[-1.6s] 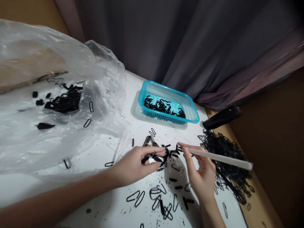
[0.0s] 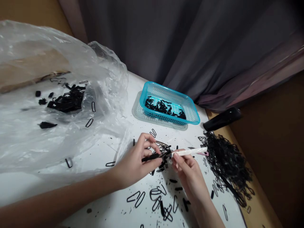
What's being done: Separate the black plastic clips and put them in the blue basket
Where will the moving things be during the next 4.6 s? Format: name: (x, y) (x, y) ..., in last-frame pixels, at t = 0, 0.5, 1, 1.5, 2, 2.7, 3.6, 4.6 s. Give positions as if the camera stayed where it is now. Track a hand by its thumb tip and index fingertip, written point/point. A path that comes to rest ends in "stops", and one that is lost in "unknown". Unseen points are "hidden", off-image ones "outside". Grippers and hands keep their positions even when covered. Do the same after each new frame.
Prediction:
white-handled craft knife: (187, 152) (201, 158) (202, 170) (199, 169) (196, 183) (205, 155) (203, 163) (199, 149)
left hand: (161, 158)/(156, 148) (163, 159)/(162, 163) (160, 159)/(160, 164) (159, 159)/(159, 164) (158, 159)/(157, 166) (160, 157)/(157, 164) (163, 158)/(162, 163) (164, 159)/(162, 165)
right hand: (175, 155)/(171, 155) (176, 157)/(174, 157) (172, 165)/(169, 159) (170, 166)/(165, 159) (169, 169)/(162, 158) (181, 152)/(177, 152) (174, 162)/(171, 160) (187, 149)/(184, 147)

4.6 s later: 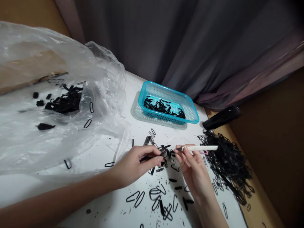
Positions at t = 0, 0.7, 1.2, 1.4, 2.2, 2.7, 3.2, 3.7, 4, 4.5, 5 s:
white-handled craft knife: (198, 148) (194, 154) (203, 148) (204, 153) (195, 157) (199, 153) (205, 167) (203, 168) (203, 172) (187, 193) (188, 193)
bunch of black plastic clips: (152, 156) (155, 158) (153, 157) (154, 154) (163, 156) (162, 158) (161, 155) stops
left hand: (163, 159)/(161, 165) (164, 162)/(165, 167) (164, 160)/(164, 166) (161, 146)/(167, 153) (165, 162)/(167, 153) (163, 159)/(164, 163) (163, 158)/(162, 163) (163, 159)/(162, 161) (163, 158)/(163, 162) (164, 156)/(164, 157) (165, 158)/(165, 160)
right hand: (185, 148)/(183, 147) (175, 158)/(173, 157) (189, 147)/(187, 144) (183, 153)/(180, 153) (171, 160)/(167, 160) (177, 155)/(174, 155) (174, 162)/(171, 158) (173, 163)/(170, 159) (172, 165)/(168, 159) (167, 169)/(163, 156) (168, 163)/(164, 151)

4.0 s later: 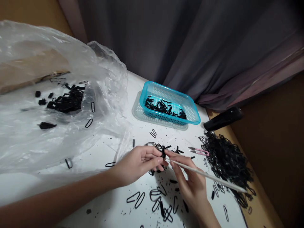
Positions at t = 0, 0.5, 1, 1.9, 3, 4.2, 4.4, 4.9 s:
white-handled craft knife: (205, 174) (188, 196) (189, 196) (194, 195) (207, 168) (207, 177) (206, 179) (207, 167)
right hand: (173, 166)/(169, 160) (168, 170)/(164, 157) (169, 164)/(166, 152) (171, 167)/(166, 156) (176, 161)/(173, 159) (174, 167)/(171, 162) (173, 167)/(169, 161) (178, 159)/(174, 156)

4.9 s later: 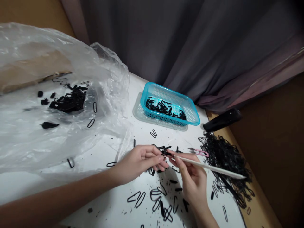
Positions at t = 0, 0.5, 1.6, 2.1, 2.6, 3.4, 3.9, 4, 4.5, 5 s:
white-handled craft knife: (207, 167) (211, 159) (203, 155) (204, 170) (202, 166) (202, 170) (189, 196) (190, 195) (184, 198) (189, 193)
bunch of black plastic clips: (162, 153) (156, 158) (156, 157) (161, 155) (160, 156) (157, 157) (159, 155) (158, 155) (151, 157) (151, 157)
left hand: (166, 158)/(164, 162) (163, 152)/(168, 152) (163, 156)/(162, 161) (164, 157)/(162, 165) (163, 157)/(162, 167) (162, 158)/(162, 168) (161, 158)/(161, 167) (161, 159)/(161, 167) (156, 161)/(157, 167) (155, 161)/(157, 167)
right hand: (178, 159)/(175, 156) (182, 154)/(180, 153) (180, 155)/(176, 154) (174, 164)/(170, 159) (174, 163)/(170, 160) (171, 165)/(168, 160) (169, 171)/(165, 159) (168, 170)/(164, 160) (164, 171)/(161, 158) (167, 169)/(161, 160)

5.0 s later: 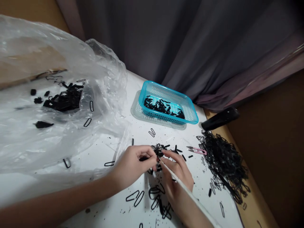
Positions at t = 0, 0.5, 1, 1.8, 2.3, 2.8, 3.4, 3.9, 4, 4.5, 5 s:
white-handled craft knife: (188, 191) (198, 172) (209, 165) (195, 162) (204, 152) (201, 158) (185, 157) (183, 154) (186, 152) (203, 164) (200, 167)
bunch of black plastic clips: (150, 156) (148, 164) (152, 158) (157, 157) (152, 160) (152, 160) (153, 157) (157, 155) (160, 155) stops
left hand: (154, 160)/(155, 166) (157, 166)/(157, 172) (161, 157)/(159, 166) (164, 158)/(163, 166) (164, 159)/(162, 168) (155, 139)/(166, 146) (153, 138)/(165, 144) (159, 144)/(169, 150) (162, 151)/(167, 154) (162, 156)/(162, 158) (163, 158)/(161, 161)
right hand: (165, 168)/(159, 158) (172, 159)/(168, 153) (179, 156)/(177, 155) (172, 160)/(169, 158) (183, 149)/(180, 148) (175, 155)/(173, 153) (166, 160)/(162, 161) (165, 157)/(162, 157) (170, 155)/(166, 154) (175, 159)/(172, 158) (171, 162)/(167, 157)

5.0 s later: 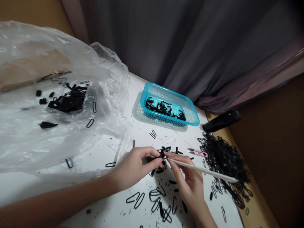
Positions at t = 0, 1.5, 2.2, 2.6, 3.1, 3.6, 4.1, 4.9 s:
white-handled craft knife: (201, 170) (203, 179) (211, 156) (193, 157) (191, 154) (202, 165) (201, 167) (203, 170)
left hand: (164, 160)/(162, 163) (165, 159)/(166, 161) (165, 154)/(168, 154) (162, 149)/(167, 148) (165, 162)/(165, 160) (164, 159)/(163, 160) (163, 159)/(163, 161) (165, 162)/(166, 161)
right hand: (172, 164)/(168, 159) (172, 164)/(169, 161) (189, 150)/(187, 150) (173, 156)/(170, 157) (173, 156)/(170, 155) (176, 160)/(173, 159) (173, 162)/(169, 157) (174, 160)/(170, 156)

